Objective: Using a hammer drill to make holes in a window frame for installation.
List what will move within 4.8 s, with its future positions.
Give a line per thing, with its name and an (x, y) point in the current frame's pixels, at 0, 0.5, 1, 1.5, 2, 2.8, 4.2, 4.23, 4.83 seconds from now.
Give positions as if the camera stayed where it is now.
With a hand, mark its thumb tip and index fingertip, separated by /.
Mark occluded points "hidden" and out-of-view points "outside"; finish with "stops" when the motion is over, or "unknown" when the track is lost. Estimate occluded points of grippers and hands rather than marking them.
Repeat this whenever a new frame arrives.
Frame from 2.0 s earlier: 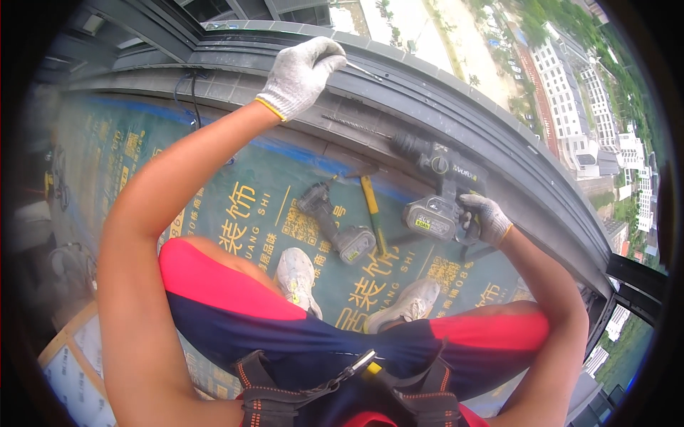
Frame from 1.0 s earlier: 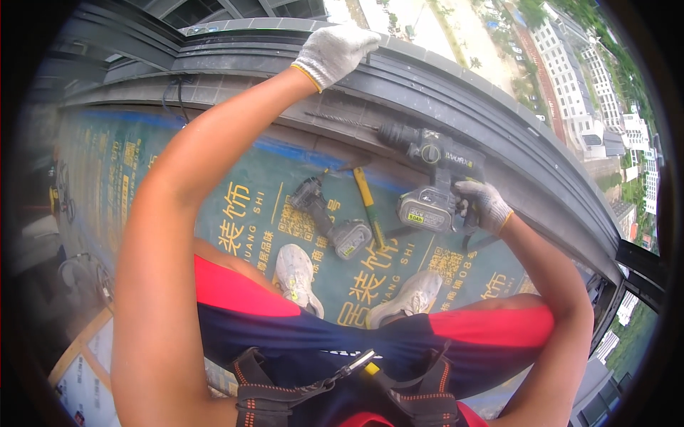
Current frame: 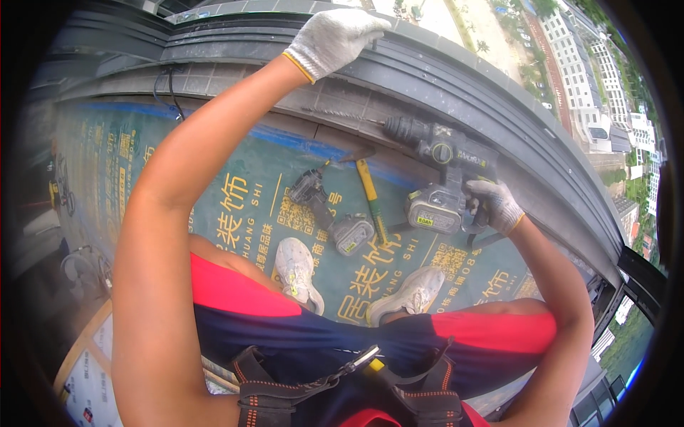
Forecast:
large cordless hammer drill: (447, 158) (446, 156) (446, 155) (360, 177) (237, 188) (234, 190) hidden hidden hidden
small cordless impact driver: (325, 211) (325, 211) (325, 211) (325, 211) (315, 192) (429, 55) (420, 35) stops
left hand: (382, 37)/(388, 26) (372, 62)/(383, 40) (353, 84)/(360, 68) (349, 197)/(363, 163) (240, 204)/(241, 181) (230, 212)/(216, 193) unknown
right hand: (471, 183)/(467, 187) (470, 182)/(467, 185) (471, 179)/(465, 183) (386, 195)/(393, 192) (321, 213)/(335, 195) (428, 59)/(430, 44) (422, 51)/(418, 44) (424, 49)/(420, 41) (421, 49)/(426, 44)

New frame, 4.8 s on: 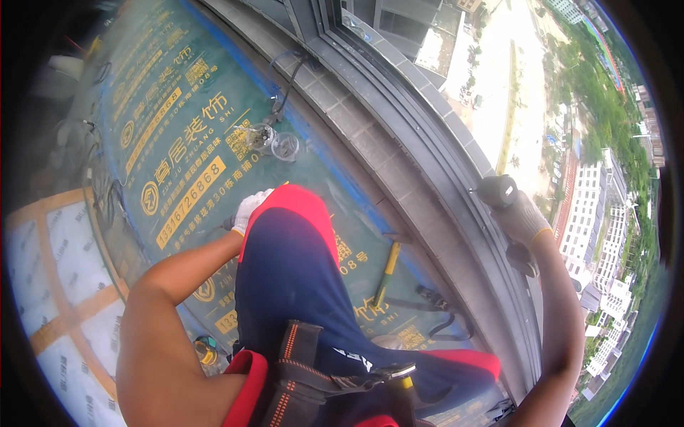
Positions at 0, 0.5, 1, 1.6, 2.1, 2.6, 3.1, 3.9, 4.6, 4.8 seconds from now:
large cordless hammer drill: hidden (288, 204) (292, 199) (304, 201) (214, 154) (192, 124) (195, 128) (192, 131) (199, 50) (199, 50)
small cordless impact driver: (508, 217) (509, 204) (505, 194) (510, 228) (391, 338) (170, 96) (248, 79) (264, 86) (255, 83) (239, 75)
right hand: (495, 209)/(499, 203) (497, 201)/(498, 194) (495, 191)/(494, 184) (499, 213)/(504, 205) (402, 311)/(428, 282) (186, 97)/(210, 91) (237, 89)/(249, 76) (258, 92)/(261, 73) (254, 96)/(260, 76) (249, 82)/(256, 71)

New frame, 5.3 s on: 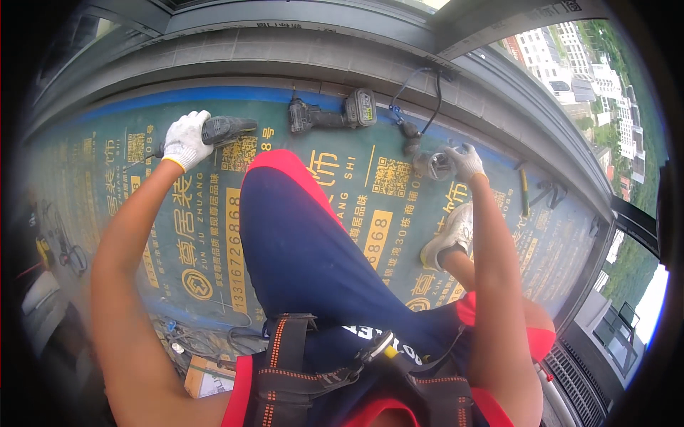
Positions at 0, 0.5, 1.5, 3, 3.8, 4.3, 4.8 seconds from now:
large cordless hammer drill: (217, 130) (208, 135) (204, 134) (236, 69) outside outside outside
yellow-handled hammer: (524, 187) (524, 187) (519, 178) (389, 202) stops
clear plastic cup of fasteners: (442, 164) (381, 122) (361, 149) stops
left hand: (203, 143)/(203, 121) (202, 146)/(202, 125) (193, 150)/(186, 123) (216, 90)/(234, 61) unknown
right hand: (442, 149)/(459, 142) (384, 133)/(398, 110) (507, 186)/(520, 183) (444, 172)/(448, 146) unknown

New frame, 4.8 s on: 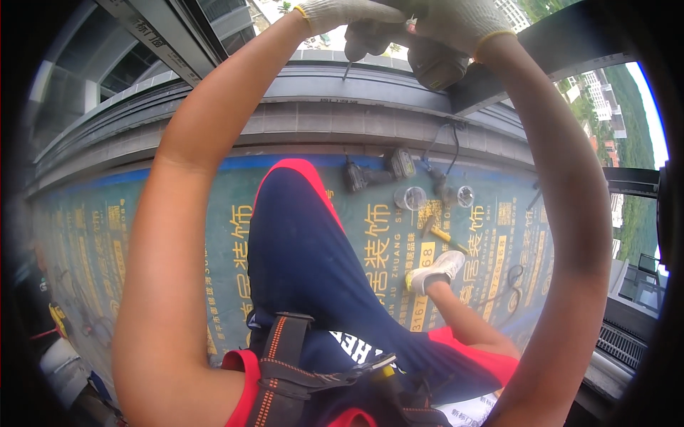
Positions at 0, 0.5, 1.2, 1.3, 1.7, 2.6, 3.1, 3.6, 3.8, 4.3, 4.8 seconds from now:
large cordless hammer drill: (395, 29) (383, 31) (388, 27) (394, 31) (389, 31) (383, 27) (385, 29) (386, 30) stops
left hand: (411, 14)/outside outside outside outside outside outside outside outside outside outside outside/(371, 0)
right hand: (425, 18)/(435, 7) (403, 21)/(402, 11) (409, 19)/(412, 11) (413, 20)/(415, 11) (409, 21)/(410, 13) (407, 10)/(413, 2) (409, 17)/(416, 10) (409, 16)/(416, 9) (405, 16)/(411, 9) stops

